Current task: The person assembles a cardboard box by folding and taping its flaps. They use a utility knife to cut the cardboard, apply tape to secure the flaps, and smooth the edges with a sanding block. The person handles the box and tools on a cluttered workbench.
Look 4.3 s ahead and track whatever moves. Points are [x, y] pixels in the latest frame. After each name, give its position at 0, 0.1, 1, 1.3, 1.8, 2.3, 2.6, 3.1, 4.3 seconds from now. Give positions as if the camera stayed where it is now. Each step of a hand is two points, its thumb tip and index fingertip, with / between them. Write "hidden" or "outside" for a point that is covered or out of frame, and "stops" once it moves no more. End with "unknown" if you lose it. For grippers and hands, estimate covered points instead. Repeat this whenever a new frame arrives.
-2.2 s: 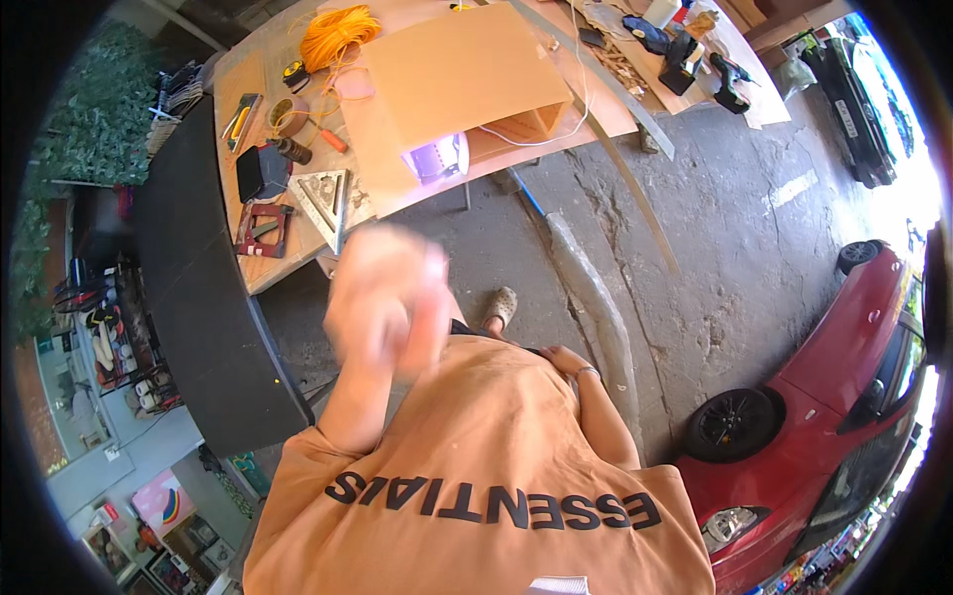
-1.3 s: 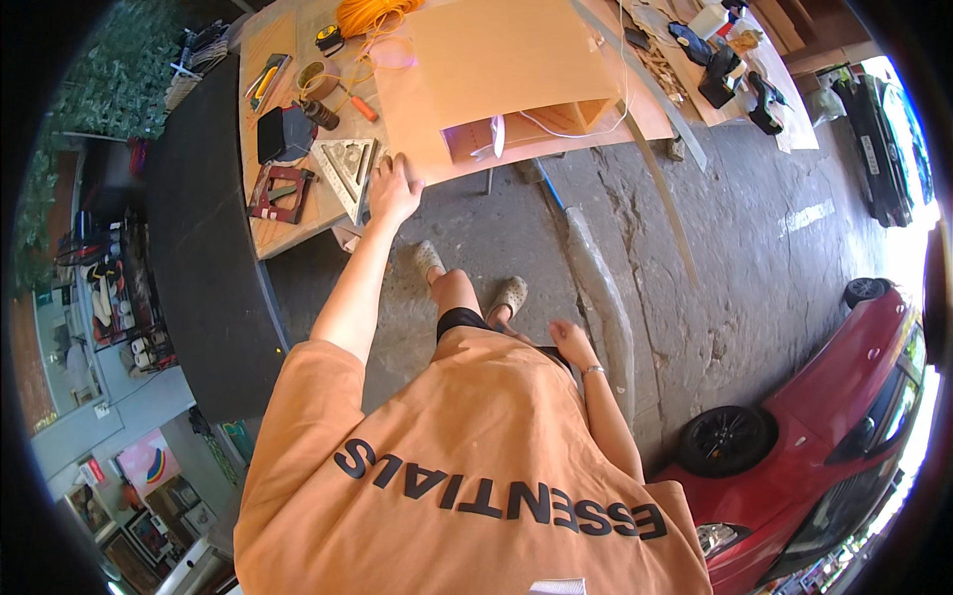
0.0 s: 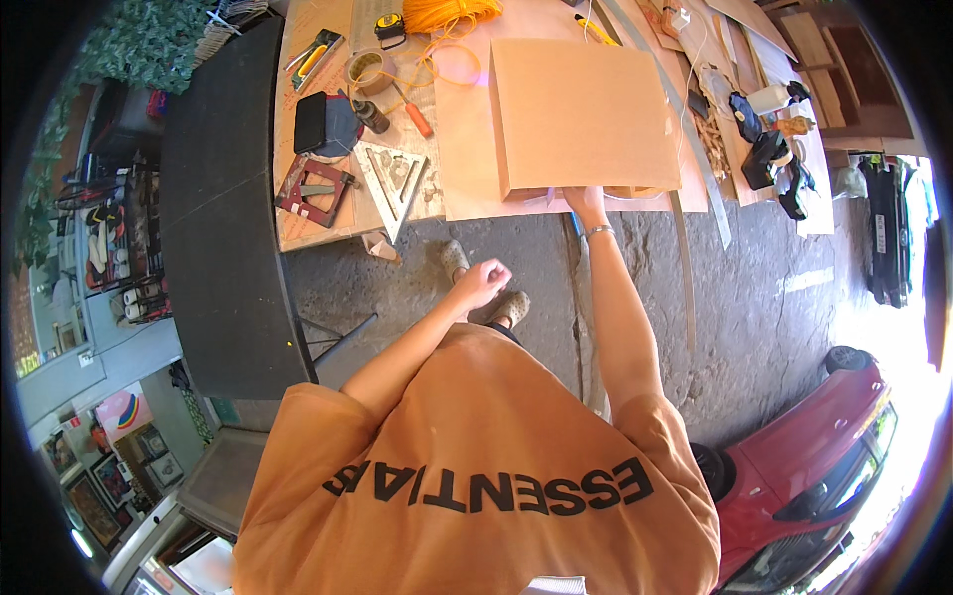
left hand: [509, 274]/[507, 277] [526, 259]/[526, 263] [550, 198]/[561, 213] [551, 203]/[560, 212] [481, 275]/[483, 278] [425, 365]/[423, 359] [438, 344]/[438, 344] [450, 310]/[442, 311] [432, 183]/[430, 163]
right hand: [560, 168]/[562, 160] [559, 168]/[562, 161] [552, 170]/[553, 165] [555, 169]/[558, 164] [576, 232]/[590, 213] [515, 282]/[515, 269] [540, 341]/[541, 341] [564, 388]/[569, 385] [524, 333]/[522, 338]

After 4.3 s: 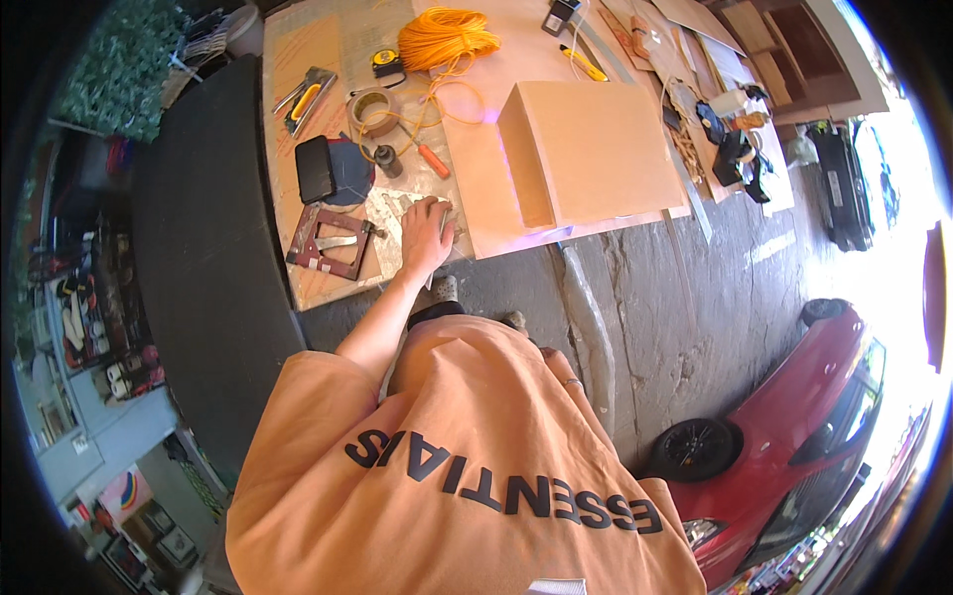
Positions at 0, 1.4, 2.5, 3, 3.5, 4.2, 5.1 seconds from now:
left hand: [450, 223]/[447, 203] [432, 221]/[426, 200] [429, 215]/[416, 203] [428, 214]/[418, 203] [429, 213]/[422, 202] stops
right hand: [537, 350]/[534, 355] [555, 317]/[549, 323] [575, 332]/[570, 335] [580, 325]/[573, 328] [580, 327]/[573, 327] [578, 324]/[572, 326] [585, 318]/[582, 325]

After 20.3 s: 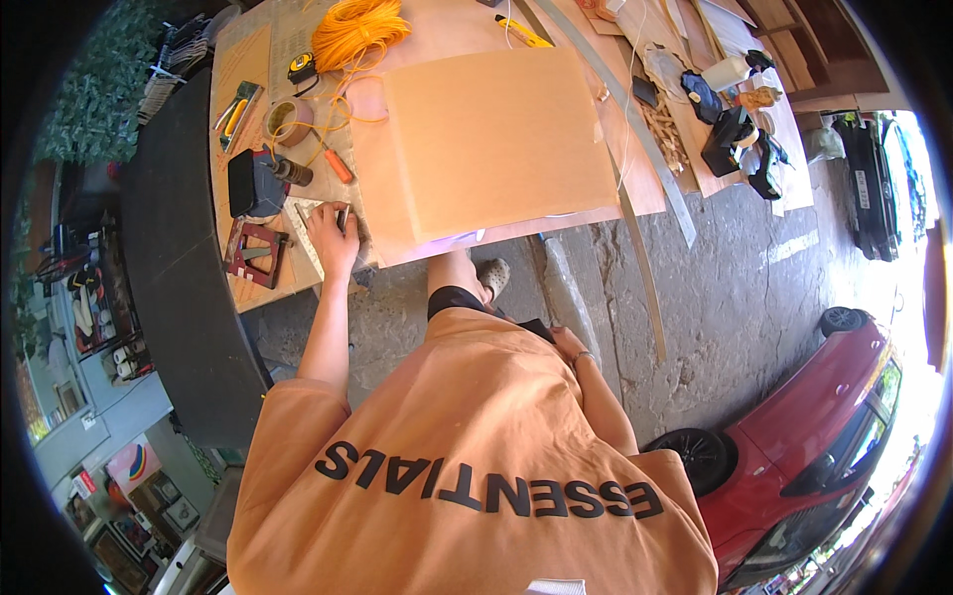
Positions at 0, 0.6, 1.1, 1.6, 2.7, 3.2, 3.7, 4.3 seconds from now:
left hand: [350, 215]/[342, 207] [350, 215]/[342, 207] [350, 215]/[341, 206] [346, 216]/[338, 207] [341, 214]/[326, 204] [338, 213]/[321, 200] [333, 212]/[320, 200] [325, 209]/[316, 193]
right hand: [545, 328]/[543, 332] [546, 331]/[544, 333] [544, 329]/[544, 334] [533, 334]/[535, 340] [466, 362]/[477, 352] [439, 377]/[460, 366] [434, 381]/[451, 372] [431, 378]/[446, 369]

